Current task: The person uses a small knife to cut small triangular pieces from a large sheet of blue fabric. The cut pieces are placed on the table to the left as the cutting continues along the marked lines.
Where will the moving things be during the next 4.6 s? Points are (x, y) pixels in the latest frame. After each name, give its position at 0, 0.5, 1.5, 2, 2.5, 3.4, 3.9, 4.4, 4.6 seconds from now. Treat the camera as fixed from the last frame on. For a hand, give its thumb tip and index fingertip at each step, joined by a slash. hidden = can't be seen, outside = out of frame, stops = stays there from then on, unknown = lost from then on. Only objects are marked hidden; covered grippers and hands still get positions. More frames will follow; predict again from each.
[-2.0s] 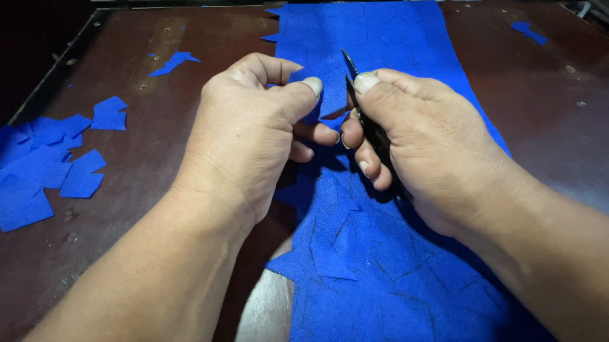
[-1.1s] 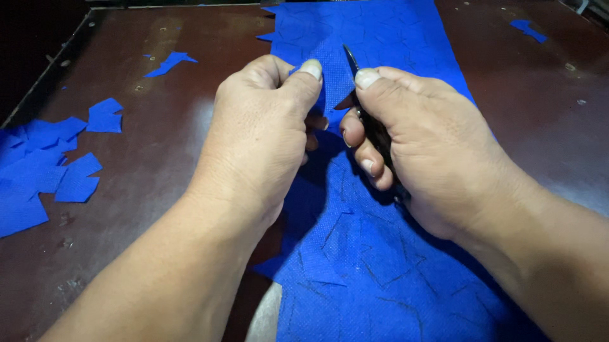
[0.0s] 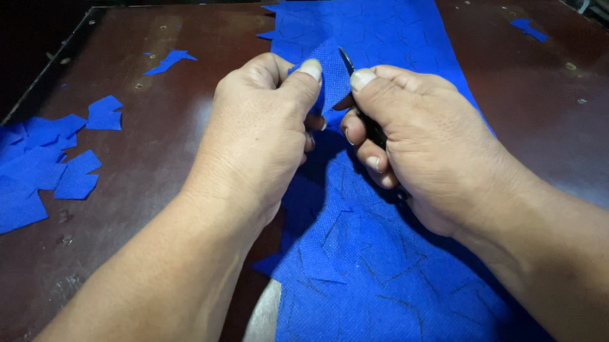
black thread snips: (373, 128) (375, 126) (373, 128) (375, 127) (393, 119) (372, 134) stops
left hand: (314, 62)/(304, 101) (316, 63)/(305, 100) (327, 67)/(314, 106) (333, 71)/(317, 111) (314, 63)/(306, 100) (303, 58)/(295, 94) stops
right hand: (352, 70)/(346, 116) (359, 77)/(358, 114) (353, 72)/(357, 109) (353, 71)/(360, 100) (388, 60)/(356, 84) (352, 78)/(336, 110) (351, 78)/(334, 109) (352, 77)/(333, 106) (346, 78)/(333, 109)

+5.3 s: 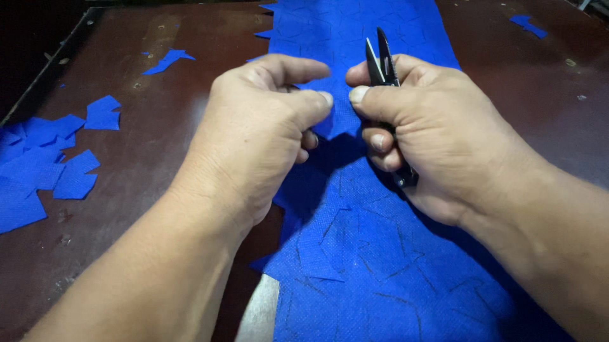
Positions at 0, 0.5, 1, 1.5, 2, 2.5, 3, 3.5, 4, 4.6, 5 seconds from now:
black thread snips: (390, 119) (383, 120) (363, 136) (364, 134) (359, 141) (359, 138) (359, 139) (361, 139) (364, 139) (365, 135) (365, 141)
left hand: (323, 103)/(331, 71) (296, 58)/(295, 74) (275, 50)/(263, 70) (300, 61)/(287, 76) (277, 45)/(269, 67) (292, 53)/(281, 70) (293, 55)/(282, 71) (303, 60)/(289, 79) (305, 59)/(292, 77) (299, 58)/(288, 72) (247, 48)/(251, 59)
right hand: (349, 96)/(355, 75) (374, 68)/(340, 84) (341, 88)/(318, 117) (344, 79)/(324, 111) (332, 94)/(320, 124) (335, 93)/(323, 120) (335, 93)/(325, 119) (334, 89)/(327, 118) (335, 88)/(326, 114) (340, 85)/(320, 115) (337, 90)/(321, 129)

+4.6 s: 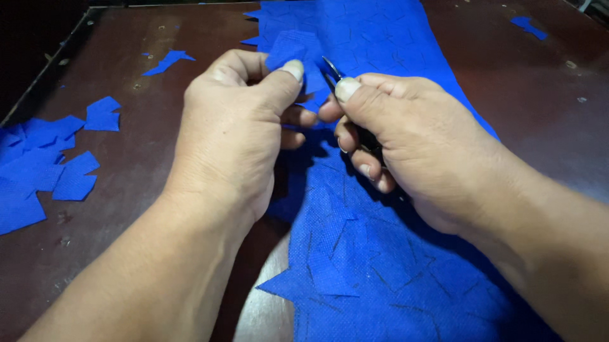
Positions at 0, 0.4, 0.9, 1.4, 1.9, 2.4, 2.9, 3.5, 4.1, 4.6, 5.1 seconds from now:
left hand: (300, 60)/(289, 74) (247, 49)/(251, 60) (291, 59)/(273, 63) (303, 62)/(284, 68) (307, 72)/(288, 83) (302, 66)/(289, 80) (307, 68)/(290, 81) (298, 71)/(287, 61) (307, 75)/(293, 70) (308, 71)/(284, 81) (306, 76)/(288, 72)
right hand: (341, 86)/(321, 116) (337, 92)/(321, 131) (325, 97)/(312, 137) (328, 97)/(317, 134) (328, 106)/(321, 133) (326, 101)/(323, 133) (327, 98)/(325, 129) (333, 91)/(323, 122) (329, 90)/(329, 126) (329, 95)/(324, 126) (335, 94)/(330, 125)

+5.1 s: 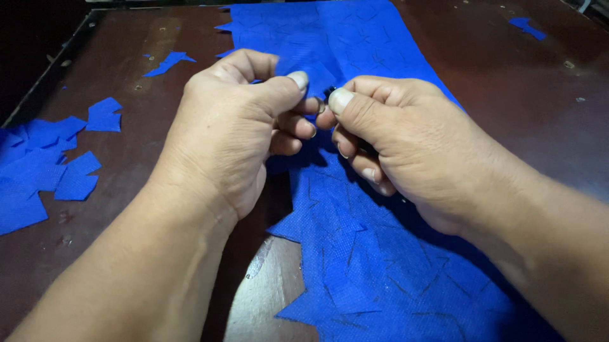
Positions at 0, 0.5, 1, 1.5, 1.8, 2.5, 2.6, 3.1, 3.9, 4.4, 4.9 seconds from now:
left hand: (306, 76)/(288, 72) (293, 66)/(279, 76) (301, 79)/(285, 71) (306, 83)/(295, 71) (302, 88)/(289, 72) (307, 81)/(292, 83) (306, 78)/(291, 84) (312, 75)/(302, 84) (321, 78)/(307, 93) (292, 67)/(287, 69) (293, 75)/(284, 52)
right hand: (335, 94)/(330, 124) (339, 87)/(319, 122) (335, 89)/(317, 122) (334, 88)/(319, 121) (333, 89)/(320, 125) (331, 92)/(323, 124) (332, 94)/(324, 124) (331, 93)/(326, 124) (330, 86)/(343, 127) (342, 91)/(325, 119) (334, 95)/(321, 123)

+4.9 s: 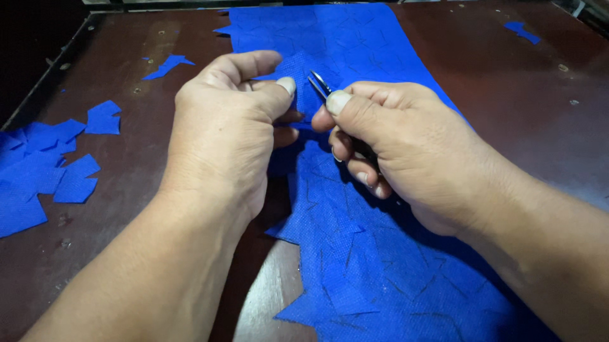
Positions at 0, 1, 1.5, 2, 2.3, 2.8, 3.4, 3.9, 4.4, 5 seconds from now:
left hand: (292, 79)/(282, 56) (303, 78)/(286, 80) (316, 76)/(297, 86) (303, 76)/(303, 88) (313, 80)/(305, 90) (315, 81)/(304, 94) (291, 78)/(294, 75) (294, 76)/(288, 80) (292, 73)/(288, 84) (294, 70)/(281, 79)
right hand: (332, 99)/(319, 127) (328, 92)/(320, 127) (329, 97)/(325, 125) (331, 93)/(324, 122) (332, 90)/(330, 122) stops

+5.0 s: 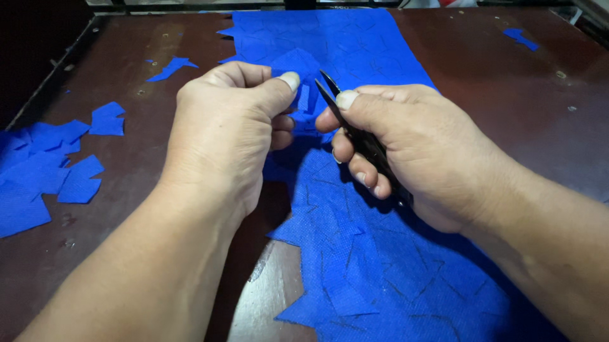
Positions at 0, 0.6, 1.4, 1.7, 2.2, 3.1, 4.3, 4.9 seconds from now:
left hand: (297, 74)/(284, 83) (289, 71)/(284, 93) (299, 67)/(297, 94) (303, 71)/(297, 91) (303, 71)/(299, 99) (306, 73)/(304, 98) (308, 73)/(298, 102) (316, 77)/(301, 106)
right hand: (337, 94)/(319, 125) (335, 99)/(320, 133) (341, 92)/(319, 131) (340, 93)/(322, 131) (335, 96)/(325, 126) (339, 93)/(331, 123) stops

